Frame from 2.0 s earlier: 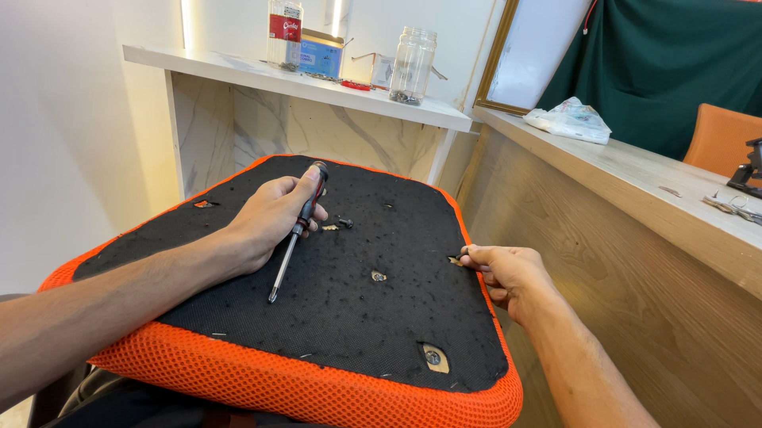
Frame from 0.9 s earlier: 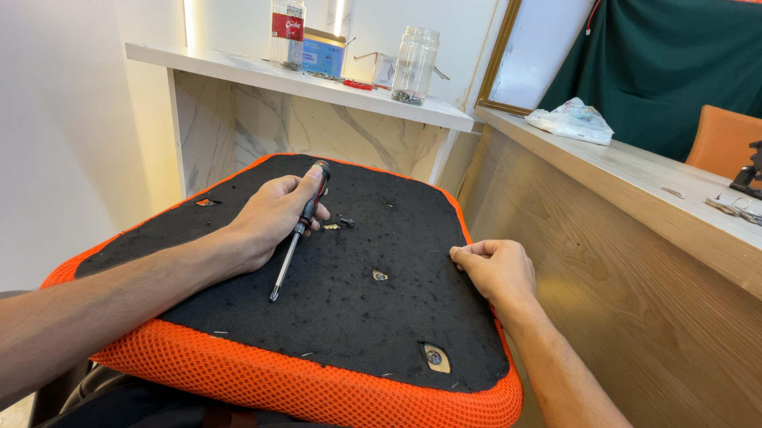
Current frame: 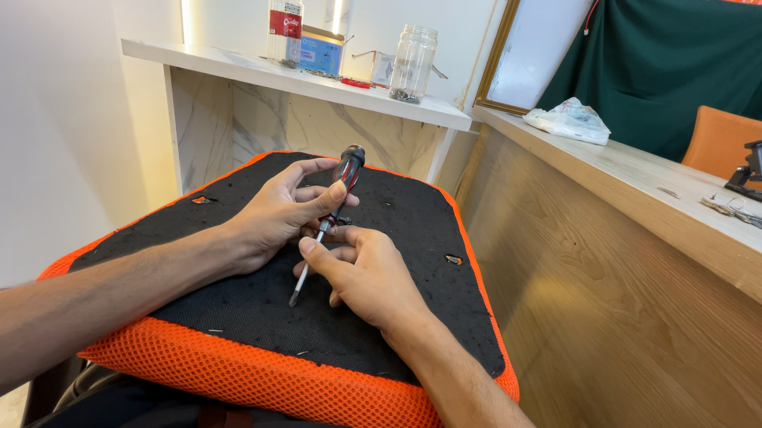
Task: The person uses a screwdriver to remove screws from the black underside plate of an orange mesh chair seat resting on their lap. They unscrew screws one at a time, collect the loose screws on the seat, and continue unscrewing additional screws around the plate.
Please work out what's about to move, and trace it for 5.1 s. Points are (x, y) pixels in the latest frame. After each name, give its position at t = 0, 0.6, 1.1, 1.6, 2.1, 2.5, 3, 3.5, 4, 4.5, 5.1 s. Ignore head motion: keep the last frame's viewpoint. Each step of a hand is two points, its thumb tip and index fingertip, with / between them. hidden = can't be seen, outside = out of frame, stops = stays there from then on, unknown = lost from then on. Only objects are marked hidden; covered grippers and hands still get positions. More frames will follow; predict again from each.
red and black screwdriver: (331, 214) (431, 187) (538, 201) (509, 195) (494, 196) (508, 200) (510, 205) (488, 193) (512, 208) (510, 202) (484, 189)
left hand: (338, 187)/(336, 166) (367, 246)/(363, 190) (367, 302)/(376, 275) stops
right hand: (302, 241)/(307, 243) (428, 203)/(409, 210) (501, 219)/(502, 208) (482, 221)/(481, 211) (472, 226)/(470, 216) (480, 226)/(480, 219) (475, 226)/(480, 224) (468, 225)/(471, 218) (479, 227)/(488, 227) (478, 226)/(486, 223) (461, 225)/(468, 231)

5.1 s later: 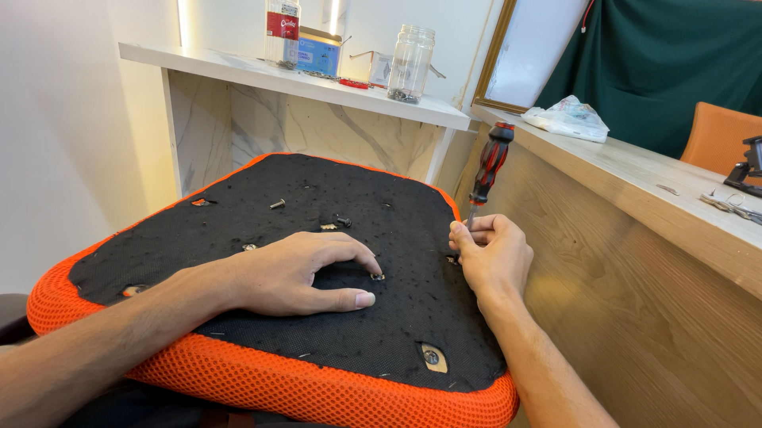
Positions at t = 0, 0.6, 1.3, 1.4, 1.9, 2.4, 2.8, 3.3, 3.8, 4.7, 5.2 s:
left hand: (364, 303)/(371, 278) (364, 303)/(370, 277) (362, 285)/(367, 260) (352, 257)/(353, 235) (255, 200)/(210, 179) (232, 205)/(186, 218) (286, 219)/(259, 176) (410, 284)/(396, 249) (399, 284)/(391, 257) (392, 283)/(391, 251) (392, 282)/(390, 252)
right hand: (457, 226)/(464, 232) (463, 228)/(465, 228) (460, 224)/(465, 228) (458, 224)/(465, 229) (469, 218)/(466, 212) (464, 221)/(468, 224) (469, 219)/(465, 218) (464, 218)/(461, 216) (465, 219)/(464, 218) (468, 219)/(461, 211) (464, 215)/(465, 218)

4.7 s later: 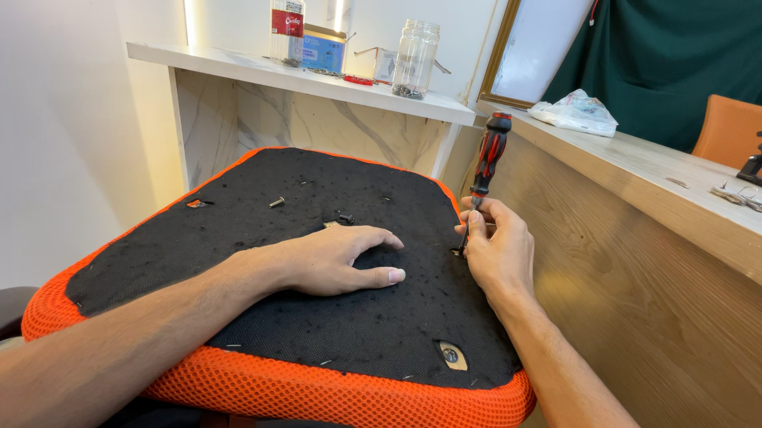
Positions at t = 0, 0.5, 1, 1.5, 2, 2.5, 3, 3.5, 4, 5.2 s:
red and black screwdriver: (481, 183) (483, 184) (509, 193) (497, 186) (482, 183) stops
right hand: (473, 214)/(466, 206) (469, 211)/(471, 213) (472, 211)/(471, 219) (473, 216)/(464, 217) (470, 213)/(461, 216) (459, 220)/(463, 223) (472, 214)/(465, 214) stops

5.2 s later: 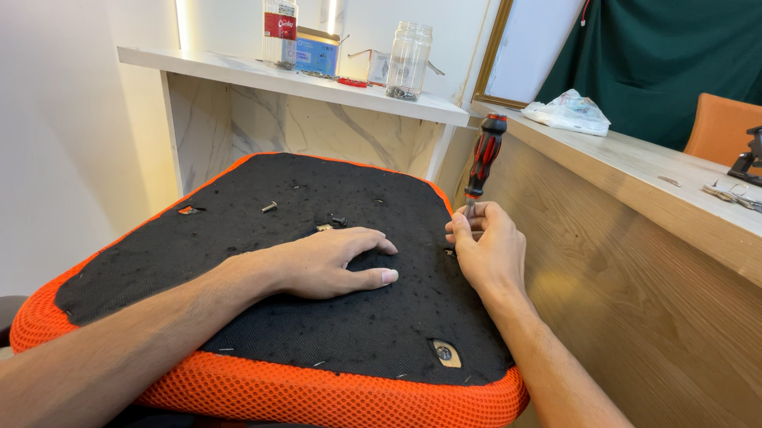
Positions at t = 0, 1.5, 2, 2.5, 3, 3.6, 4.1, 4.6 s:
red and black screwdriver: (475, 184) (475, 183) (484, 187) (479, 186) (478, 185) (493, 190) (492, 190) (484, 186)

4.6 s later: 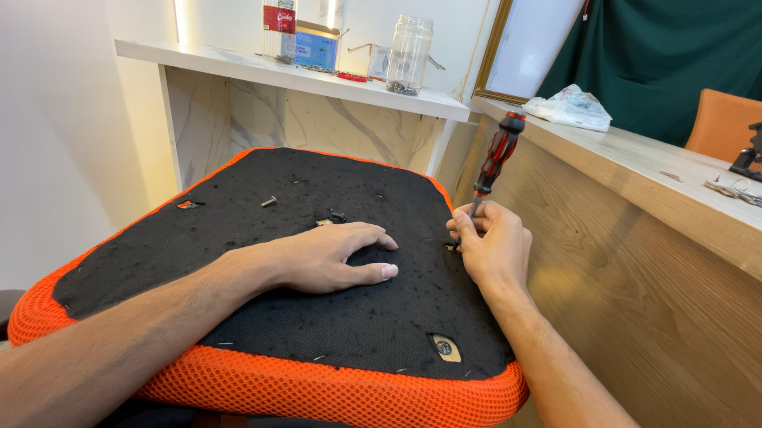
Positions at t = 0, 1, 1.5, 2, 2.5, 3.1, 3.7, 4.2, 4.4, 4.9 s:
right hand: (460, 213)/(460, 217) (468, 212)/(467, 213) (464, 208)/(460, 207) (477, 210)/(466, 208) (469, 204)/(466, 208) (459, 213)/(459, 219) (468, 212)/(464, 217) (464, 215)/(465, 216) stops

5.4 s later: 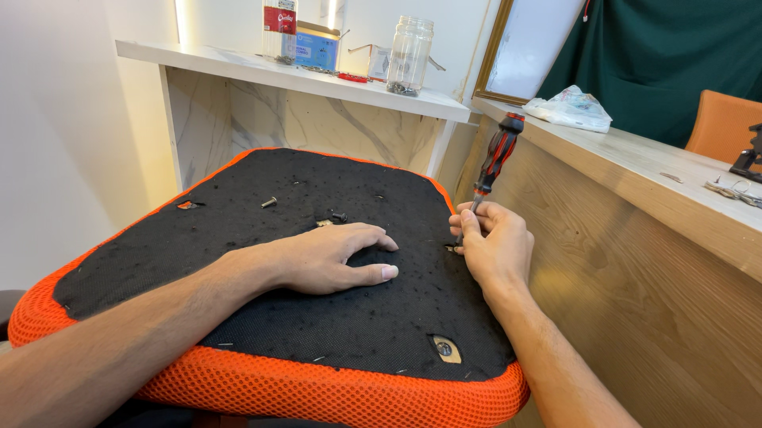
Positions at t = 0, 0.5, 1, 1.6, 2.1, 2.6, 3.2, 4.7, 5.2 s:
red and black screwdriver: (485, 182) (488, 184) (481, 180) (500, 188) (506, 192) (491, 184) (476, 179) (494, 185) (499, 187)

